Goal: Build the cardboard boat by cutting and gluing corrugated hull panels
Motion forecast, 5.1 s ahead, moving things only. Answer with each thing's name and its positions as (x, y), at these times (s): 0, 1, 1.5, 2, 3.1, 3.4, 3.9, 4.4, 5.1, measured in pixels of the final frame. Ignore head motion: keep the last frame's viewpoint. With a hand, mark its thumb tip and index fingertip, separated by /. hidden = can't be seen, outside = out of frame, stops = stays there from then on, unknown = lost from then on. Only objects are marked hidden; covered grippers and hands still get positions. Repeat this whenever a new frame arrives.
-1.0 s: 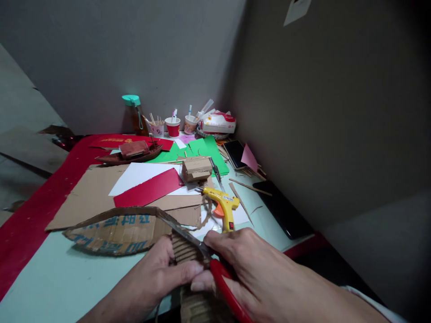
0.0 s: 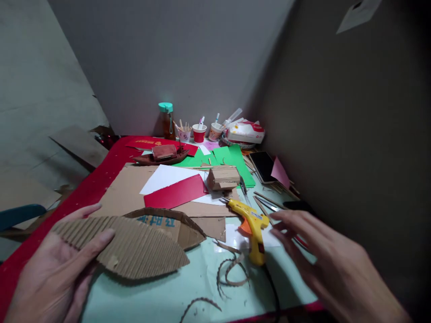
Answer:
leaf-shaped corrugated cardboard panel: (125, 245) (148, 227) (146, 227) (148, 218) (170, 251) (182, 248) (190, 269) (190, 266) (198, 267)
cardboard boat hull with blue print: (165, 226) (144, 243) (146, 243) (141, 232) (195, 244) (206, 242) (216, 285) (215, 283) (222, 288)
left hand: (119, 233)/(95, 204) (118, 216)/(121, 212) (128, 214)/(129, 214) (130, 194)/(120, 187) (178, 210)/(178, 202) (180, 212)/(175, 200) (199, 217)/(201, 203) (194, 215)/(198, 210) (201, 234)/(196, 213)
right hand: (280, 237)/(266, 222) (196, 239)/(180, 228) (194, 251)/(174, 226) (174, 243)/(171, 204) (171, 268)/(179, 217) (191, 260)/(194, 211) (202, 213)/(195, 203) (207, 219)/(202, 222) (210, 217)/(208, 217)

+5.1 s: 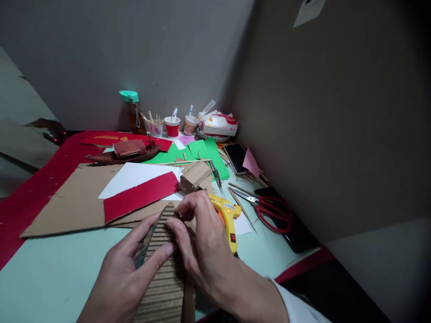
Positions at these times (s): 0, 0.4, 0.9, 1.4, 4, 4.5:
leaf-shaped corrugated cardboard panel: (164, 274) (168, 288) (175, 281) (166, 232) (149, 244) (138, 270)
cardboard boat hull with blue print: (188, 292) (194, 299) (200, 294) (158, 259) (147, 261) (163, 272)
left hand: (169, 236)/(165, 213) (178, 238)/(171, 220) (182, 224)/(178, 205) (172, 211)/(164, 197) (152, 217)/(133, 201) (159, 217)/(155, 207)
right hand: (176, 217)/(174, 217) (168, 215)/(164, 216) (173, 203)/(172, 194) (157, 269)/(185, 193) (149, 281)/(169, 220) (186, 221)/(180, 200)

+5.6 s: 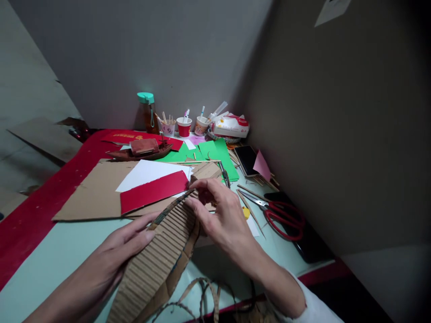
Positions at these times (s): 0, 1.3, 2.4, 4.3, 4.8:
leaf-shaped corrugated cardboard panel: (156, 257) (175, 266) (158, 250) hidden hidden
cardboard boat hull with blue print: (174, 269) (158, 250) (145, 245) hidden hidden
left hand: (160, 224)/(164, 212) (188, 274)/(176, 223) (172, 252)/(160, 230) unknown
right hand: (187, 197)/(187, 192) (192, 183)/(186, 193) (175, 181)/(173, 191) (205, 185)/(217, 159) (201, 179)/(212, 152)

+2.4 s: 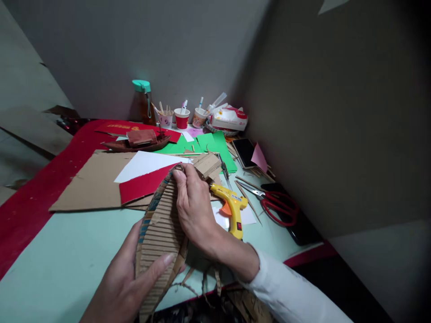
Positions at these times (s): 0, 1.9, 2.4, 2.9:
leaf-shaped corrugated cardboard panel: (162, 236) hidden hidden (147, 263)
cardboard boat hull with blue print: (150, 231) hidden hidden (140, 260)
small cardboard cabin: (207, 167) (207, 167) (205, 165) (162, 199)
right hand: (177, 170)/(175, 180) (206, 175)/(218, 149) (201, 170)/(212, 144) (171, 233)/(174, 159)

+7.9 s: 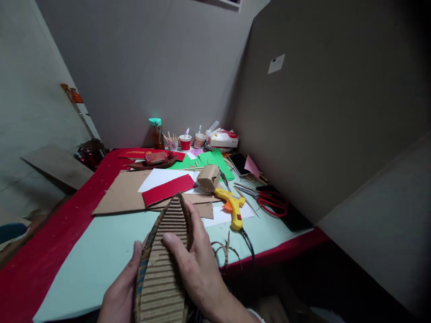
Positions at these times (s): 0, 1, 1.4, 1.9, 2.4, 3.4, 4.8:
leaf-shaped corrugated cardboard panel: (164, 265) (164, 264) (173, 240) (169, 228) (162, 229) (187, 241) (187, 247)
cardboard boat hull with blue print: (148, 265) (143, 270) (149, 249) (147, 237) (148, 237) (132, 245) (166, 249)
left hand: (152, 246)/(158, 224) (153, 240)/(166, 232) (146, 224)/(161, 216) (143, 219)/(155, 207) (150, 220)/(161, 207) (125, 215)/(148, 211) (151, 217)/(150, 207)
right hand: (165, 235)/(176, 198) (165, 226)/(161, 201) (180, 199)/(177, 188) (167, 197)/(175, 190) (159, 199)/(171, 195) (175, 198)/(173, 194) (165, 201)/(165, 209)

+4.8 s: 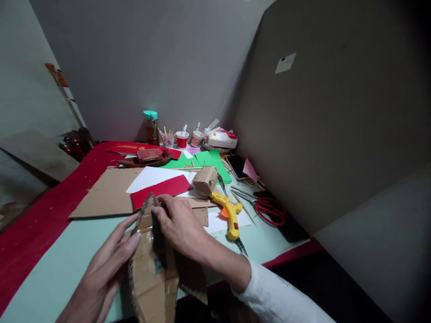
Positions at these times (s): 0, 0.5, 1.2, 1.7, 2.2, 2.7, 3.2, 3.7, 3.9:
cardboard boat hull with blue print: (154, 265) (134, 251) (131, 261) (131, 261) (131, 261) (141, 261) (121, 270) stops
small cardboard cabin: (205, 180) (205, 180) (205, 177) (144, 213) (186, 157) (201, 192) (164, 215) (139, 235) (140, 237)
clear plastic triangle ruler: hidden hidden hidden hidden (147, 245) (169, 235) (118, 185) (122, 189) (118, 192)
left hand: (139, 227)/(139, 212) (127, 227)/(126, 216) (113, 237)/(117, 228) (114, 241)/(118, 228) (135, 220)/(138, 212) (158, 246)/(162, 214) (114, 188)/(111, 183) (127, 189)/(123, 178) (127, 184)/(126, 184)
right hand: (156, 207)/(155, 217) (196, 192)/(199, 155) (196, 184)/(200, 159) (134, 223)/(148, 170) (184, 154)/(192, 121) (199, 192)/(202, 160) (153, 236)/(169, 173) (124, 265)/(140, 203) (125, 273)/(140, 206)

